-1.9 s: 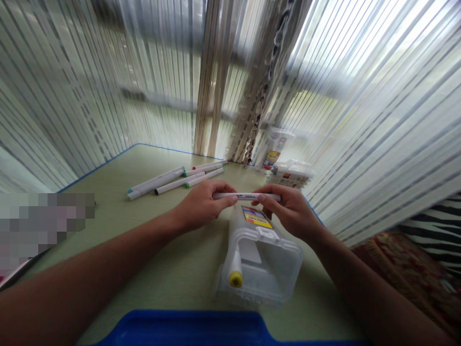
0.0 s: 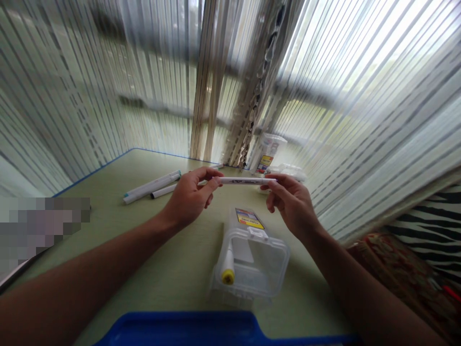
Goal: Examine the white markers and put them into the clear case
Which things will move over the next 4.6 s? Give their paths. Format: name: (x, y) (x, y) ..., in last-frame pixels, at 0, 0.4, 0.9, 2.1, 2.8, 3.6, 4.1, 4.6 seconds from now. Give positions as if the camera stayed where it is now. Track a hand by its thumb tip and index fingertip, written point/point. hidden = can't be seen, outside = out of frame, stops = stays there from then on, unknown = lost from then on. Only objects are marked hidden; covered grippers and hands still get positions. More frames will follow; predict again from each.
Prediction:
white marker with purple ends: (245, 181) (242, 181) (245, 184) (250, 188) (247, 188) (249, 192) (248, 191) (250, 187)
left hand: (224, 179)/(224, 179) (229, 180)/(225, 176) (237, 186)/(236, 181) (243, 197)/(242, 188) (233, 192)/(228, 189) (232, 197)/(227, 195) (233, 196)/(228, 194) (237, 192)/(233, 188)
right hand: (269, 181)/(266, 179) (261, 185)/(259, 183) (265, 187)/(262, 184) (266, 190)/(263, 186) (263, 193)/(264, 187) (261, 200)/(261, 193) (260, 198)/(262, 191) (266, 188)/(264, 185)

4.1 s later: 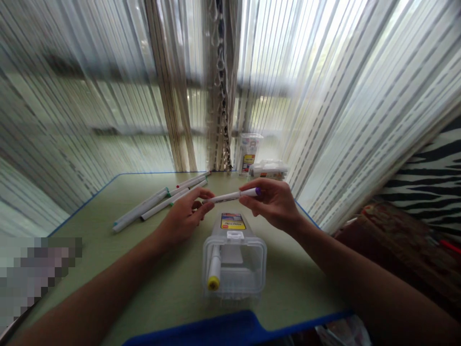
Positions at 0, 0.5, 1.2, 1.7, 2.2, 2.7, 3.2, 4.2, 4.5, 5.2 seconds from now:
white marker with purple ends: (230, 196) (231, 192) (230, 193) (236, 186) (237, 185) (231, 186) (226, 195) (228, 199) (228, 198) (229, 189)
left hand: (217, 203)/(214, 202) (216, 200)/(214, 196) (215, 202)/(214, 196) (209, 201)/(210, 199) (209, 203)/(208, 201) (215, 198)/(209, 185) (218, 202)/(213, 196) (219, 206)/(212, 202) (216, 205)/(211, 203) (206, 195)/(206, 188)
right hand: (238, 201)/(240, 194) (245, 189)/(244, 187) (244, 192)/(243, 188) (251, 182)/(251, 181) (249, 186)/(251, 182) (247, 190)/(247, 185) (242, 199)/(240, 195) (238, 205)/(238, 198) (239, 205)/(238, 198) (248, 198)/(247, 193)

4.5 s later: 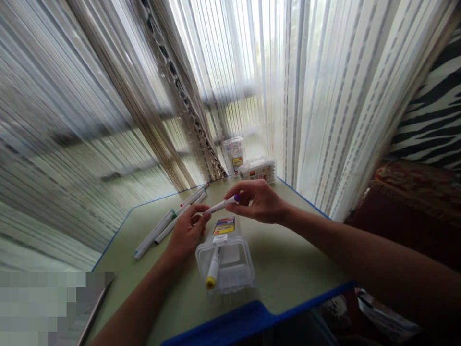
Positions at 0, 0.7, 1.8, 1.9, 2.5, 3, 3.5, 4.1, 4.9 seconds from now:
white marker with purple ends: (220, 206) (212, 200) (233, 308) (253, 343) (214, 305) (216, 283) (222, 274) (222, 269) (222, 269)
left hand: (213, 215)/(210, 213) (196, 209)/(197, 203) (170, 248)/(195, 220) (168, 236)/(193, 211) (195, 221)/(215, 220) (206, 224)/(226, 229) (209, 224)/(226, 230) (210, 224)/(225, 232) (199, 214)/(203, 213)
right hand: (225, 211)/(225, 204) (223, 205)/(223, 200) (288, 341)/(269, 345) outside (226, 324)/(221, 318) (216, 306)/(223, 295) (225, 291)/(225, 276) (228, 297)/(224, 267) (222, 193)/(227, 201)

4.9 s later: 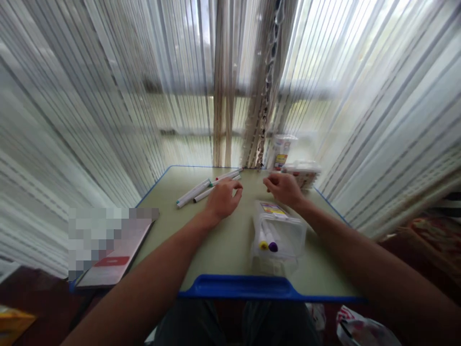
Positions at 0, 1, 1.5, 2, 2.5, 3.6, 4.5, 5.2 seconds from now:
white marker with green ends: (233, 180) (237, 185) (255, 180) (257, 176) (259, 179) (256, 179) stops
left hand: (240, 189)/(242, 190) (228, 190)/(225, 189) (245, 183)/(242, 183) (240, 172)/(241, 177) (245, 175)/(243, 180) (242, 176)/(244, 178) (248, 182)/(246, 179) (244, 179)/(245, 178)
right hand: (265, 179)/(266, 187) (265, 189)/(262, 191) (265, 178)/(262, 179) (272, 168)/(269, 179) (273, 168)/(269, 184) (269, 177)/(265, 180) stops

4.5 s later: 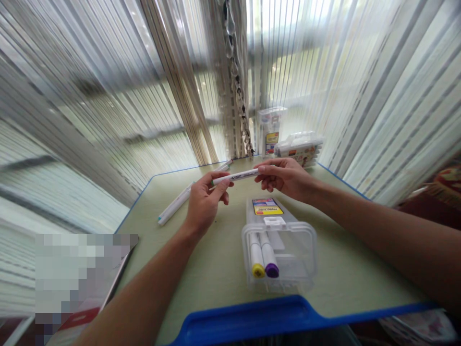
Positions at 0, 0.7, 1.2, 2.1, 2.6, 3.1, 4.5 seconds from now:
left hand: (232, 181)/(230, 176) (226, 177)/(229, 176) (226, 178)/(228, 178) (230, 180)/(228, 180) (227, 180)/(229, 179) (227, 180)/(229, 180) (222, 178)/(228, 179)

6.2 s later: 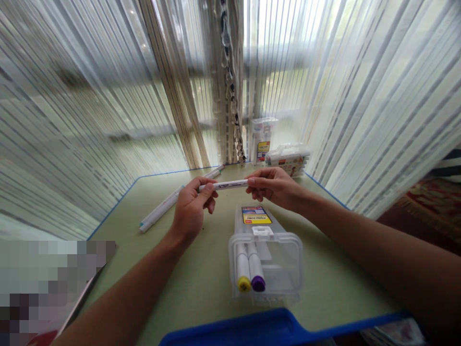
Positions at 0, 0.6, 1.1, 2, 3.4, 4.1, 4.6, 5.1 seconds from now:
left hand: (217, 185)/(217, 185) (215, 185)/(219, 183) (209, 184)/(214, 181) (212, 185)/(214, 181) (206, 181)/(212, 180) (222, 185)/(218, 185) (210, 182)/(212, 181) (205, 180)/(212, 180)
right hand: (248, 182)/(247, 184) (249, 178)/(246, 177) (258, 180)/(246, 177) (257, 182)/(247, 178) (250, 175)/(244, 176) (246, 179)/(245, 179) (248, 174)/(244, 176) (255, 171)/(244, 172)

